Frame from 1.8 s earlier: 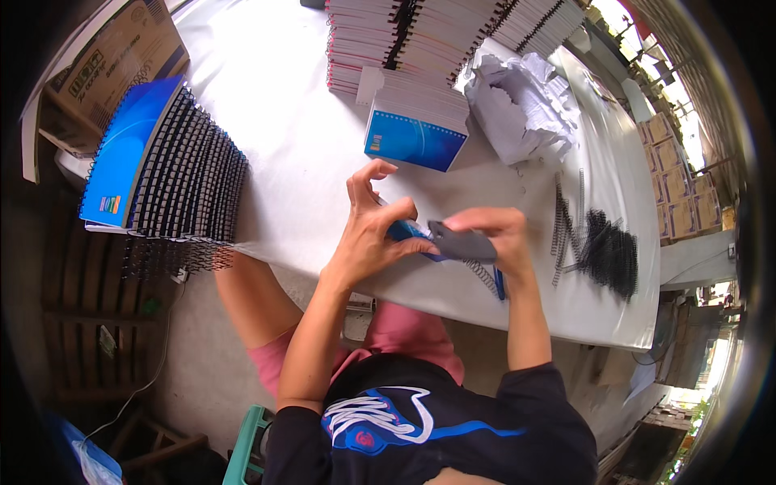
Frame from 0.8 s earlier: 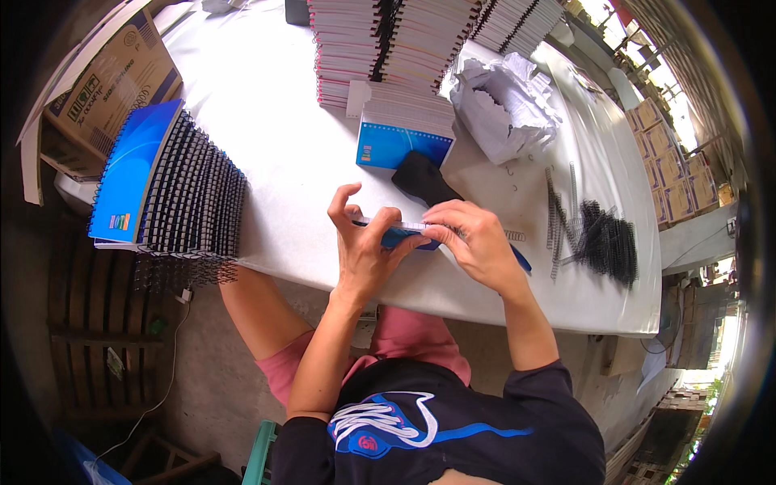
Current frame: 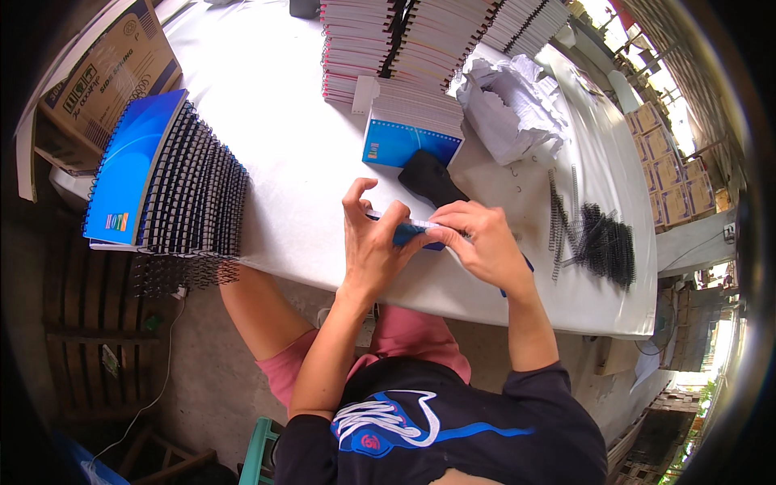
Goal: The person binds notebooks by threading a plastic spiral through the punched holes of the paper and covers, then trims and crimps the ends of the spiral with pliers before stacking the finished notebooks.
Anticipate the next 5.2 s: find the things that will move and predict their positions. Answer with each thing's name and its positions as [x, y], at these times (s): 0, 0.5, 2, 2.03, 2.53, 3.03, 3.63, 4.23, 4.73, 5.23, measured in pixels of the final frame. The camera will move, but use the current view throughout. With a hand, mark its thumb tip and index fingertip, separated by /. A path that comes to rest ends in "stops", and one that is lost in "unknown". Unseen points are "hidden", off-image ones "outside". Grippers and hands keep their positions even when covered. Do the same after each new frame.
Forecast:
blue notebook: [410, 233] [409, 235] [408, 249] [396, 243] [423, 257] [398, 207] [394, 218] [378, 194] [205, 105] [127, 198]
black rubber pad: [432, 179] [432, 179] [464, 254] [446, 258] [399, 225] [469, 194] stops
blue-handled pliers: [525, 262] [525, 262] [525, 262] [525, 262] [525, 262] [502, 246] [429, 278] [475, 251] [491, 259] [491, 259]
black plastic spiral: [458, 233] [456, 239] [444, 255] [474, 281] [444, 260] [408, 201] [404, 210] [377, 176] [174, 114] [185, 141]
left hand: [422, 236]/[403, 220] [422, 243]/[399, 225] [427, 259]/[374, 212] [428, 260]/[375, 213] [423, 258]/[374, 214] [394, 232]/[359, 199] [390, 241]/[341, 210] [353, 221]/[285, 207] [87, 301]/[43, 283] [95, 248]/[98, 203]
right hand: [430, 243]/[438, 230] [430, 235]/[438, 232] [434, 240]/[424, 228] [431, 239]/[422, 227] [421, 222]/[411, 205] [489, 260]/[504, 236] [411, 291]/[410, 258] [462, 261]/[471, 230] [272, 38]/outside [92, 174]/[59, 171]

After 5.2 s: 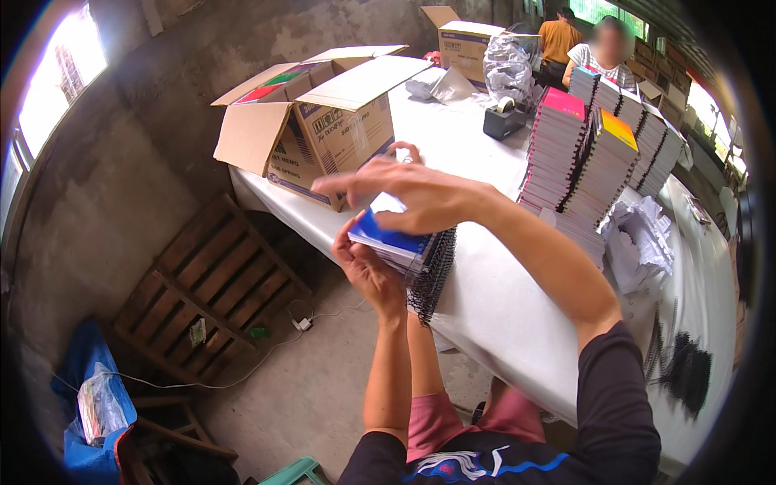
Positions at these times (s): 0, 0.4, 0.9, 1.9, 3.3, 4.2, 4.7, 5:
blue notebook: [390, 228] [412, 213] [402, 212] stops
blue notebook: [572, 266] [572, 266] [572, 266] [562, 271] [538, 336] [546, 335] stops
black plastic spiral: [448, 213] [443, 226] [432, 225] stops
black plastic spiral: hidden hidden hidden [672, 316] [600, 347] [591, 351] [584, 351] [595, 366]
left hand: [355, 245]/[355, 217] [357, 232]/[354, 209] [348, 220]/[365, 214] [553, 277]/[570, 259] [565, 350]/[557, 330] [570, 356]/[557, 329] [570, 353]/[553, 333] [565, 360]/[551, 333]
right hand: [383, 198]/[349, 175] [460, 156]/[435, 160] [452, 155]/[421, 172] [672, 330]/[674, 316] [594, 349]/[595, 336] [584, 360]/[583, 333] [581, 356]/[579, 340] [607, 322]/[600, 303]

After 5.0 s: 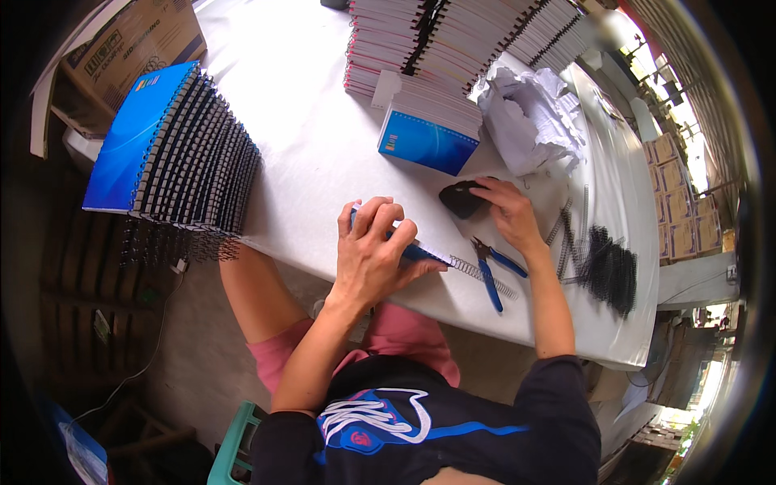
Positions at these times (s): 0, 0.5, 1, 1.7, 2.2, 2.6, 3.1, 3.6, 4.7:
blue notebook: [400, 240] [403, 248] [405, 245] [416, 256] [415, 246] [403, 241] [388, 199] [373, 191] [140, 139]
black rubber pad: [467, 198] [447, 247] [485, 252] [410, 243] [400, 215] [461, 196] stops
blue-handled pliers: [493, 266] [493, 266] [493, 266] [493, 266] [493, 266] [484, 267] [412, 267] [429, 265] [523, 267]
black plastic spiral: [480, 275] [483, 272] [467, 271] [457, 268] [428, 250] [415, 230] [398, 199] [376, 186] [113, 137]
left hand: [436, 267]/[406, 236] [431, 267]/[403, 239] [438, 265]/[407, 233] [425, 260]/[371, 197] [425, 257]/[370, 203] [390, 232]/[379, 215] [373, 232]/[373, 209] [358, 217]/[322, 188] [86, 204]/[93, 161]
right hand: [490, 211]/[476, 187] [466, 256]/[455, 250] [466, 251]/[458, 240] [445, 234]/[427, 220] [437, 227]/[415, 211] [477, 280]/[498, 247] [402, 294]/[396, 259] [429, 283]/[426, 246] [167, 85]/[175, 66]

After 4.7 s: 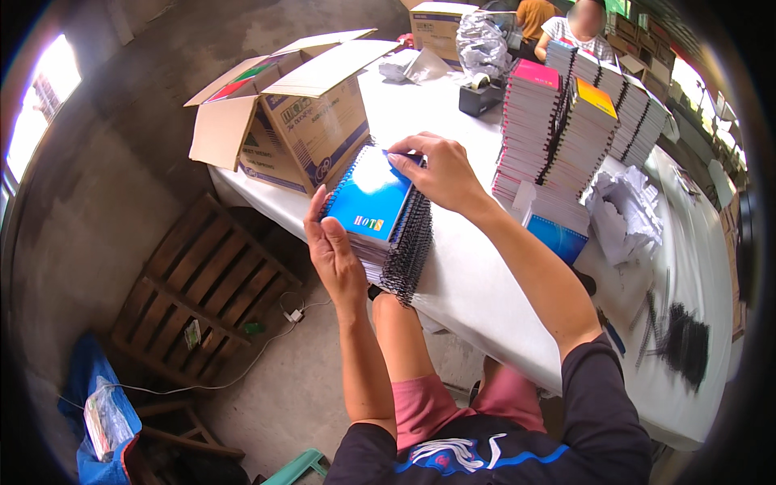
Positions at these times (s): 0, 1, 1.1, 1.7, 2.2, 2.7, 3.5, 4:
blue notebook: [558, 239] [556, 238] [554, 241] [552, 243] [548, 258] [535, 299] [538, 294] [541, 292]
black rubber pad: [586, 283] [586, 283] [586, 283] [562, 273] [606, 292] [606, 292] [606, 292] [598, 286]
black plastic spiral: hidden [649, 295] [655, 285] hidden hidden [593, 315] [582, 321] [583, 339]
left hand: [325, 221]/[317, 193] [554, 247]/[566, 215] [550, 248]/[564, 219] [539, 254]/[564, 230] [547, 263]/[558, 245] [562, 324]/[549, 297] [564, 315]/[554, 285] [565, 320]/[548, 292]
right hand: [392, 162]/[393, 148] [647, 299]/[657, 285] [653, 296]/[664, 278] [566, 296]/[568, 276] [636, 285]/[636, 269] [586, 315]/[585, 299] [578, 311]/[571, 302] [600, 303]/[593, 286]

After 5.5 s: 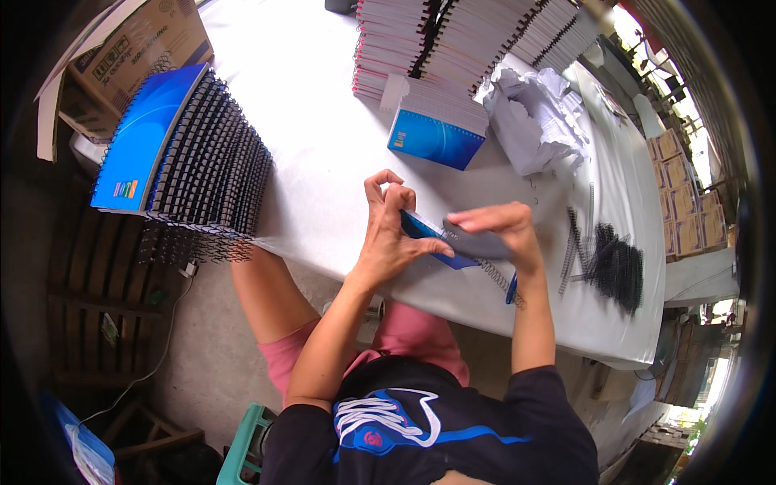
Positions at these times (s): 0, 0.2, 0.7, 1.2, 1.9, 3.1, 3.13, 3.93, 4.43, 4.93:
blue notebook: [433, 240] [429, 239] [434, 241] [426, 240] [412, 214] [382, 215] [379, 217] [143, 166] [141, 131] [141, 131]
black rubber pad: [477, 241] [465, 244] [428, 205] [462, 188] stops
blue-handled pliers: [512, 287] [512, 287] [512, 287] [512, 287] [470, 291] [528, 257] stops
black plastic spiral: [487, 268] [486, 271] [451, 244] [444, 235] [419, 207] [376, 188] [374, 190] [97, 174] [170, 130] [170, 130]
left hand: [452, 253]/[410, 202] [449, 253]/[404, 198] [443, 255]/[395, 192] [415, 225]/[402, 207] [396, 233]/[388, 213] [297, 252]/[224, 207] [291, 264]/[214, 216] [117, 218]/[101, 173] [78, 277]/[59, 240] [433, 147]/[449, 115]
right hand: [478, 236]/[466, 225] [470, 231]/[456, 219] [446, 213]/[428, 199] [509, 257]/[536, 229] [443, 294]/[453, 254] [461, 236]/[486, 185] [458, 232]/[482, 172] [91, 182]/[54, 161] [231, 61]/[252, 21] [565, 228]/[573, 219]

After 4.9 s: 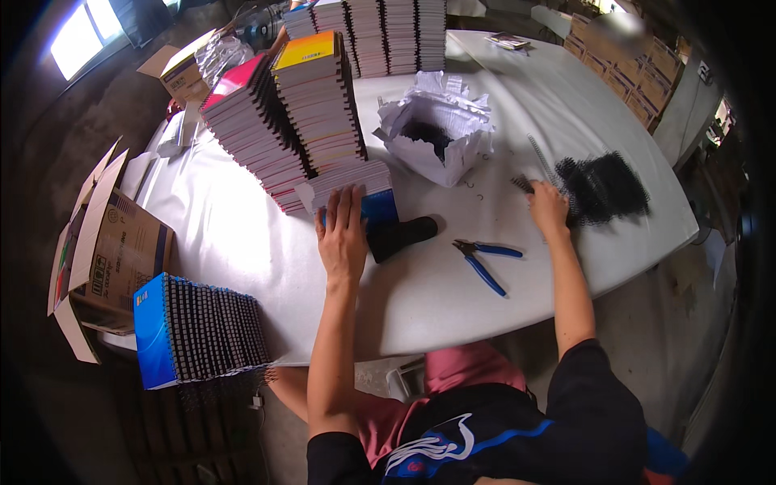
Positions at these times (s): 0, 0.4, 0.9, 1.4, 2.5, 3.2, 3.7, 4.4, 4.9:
blue notebook: [361, 211] [366, 218] [366, 230] [365, 231] [370, 312] [365, 304] [372, 307] [376, 308] [379, 309]
black rubber pad: [401, 236] [401, 236] [401, 236] [401, 236] [401, 236] [401, 236] [401, 236] [449, 234] [436, 287]
black plastic spiral: [527, 186] [518, 151] [474, 183] [471, 200] [447, 256] [428, 281] [436, 288] [449, 295] [468, 298]
left hand: [366, 219]/[358, 188] [362, 226]/[362, 200] [374, 244]/[368, 213] [375, 241]/[364, 214] [410, 311]/[379, 295] [409, 294]/[376, 294] [421, 297]/[377, 295] [413, 305]/[374, 299] [411, 304]/[375, 298]
right hand: [530, 194]/[533, 181] [524, 159]/[520, 144] [478, 199]/[470, 174] [480, 216]/[471, 193] [459, 258]/[446, 246] [427, 290]/[412, 276] [427, 288]/[408, 271] [434, 263]/[416, 251] [430, 283]/[425, 277]

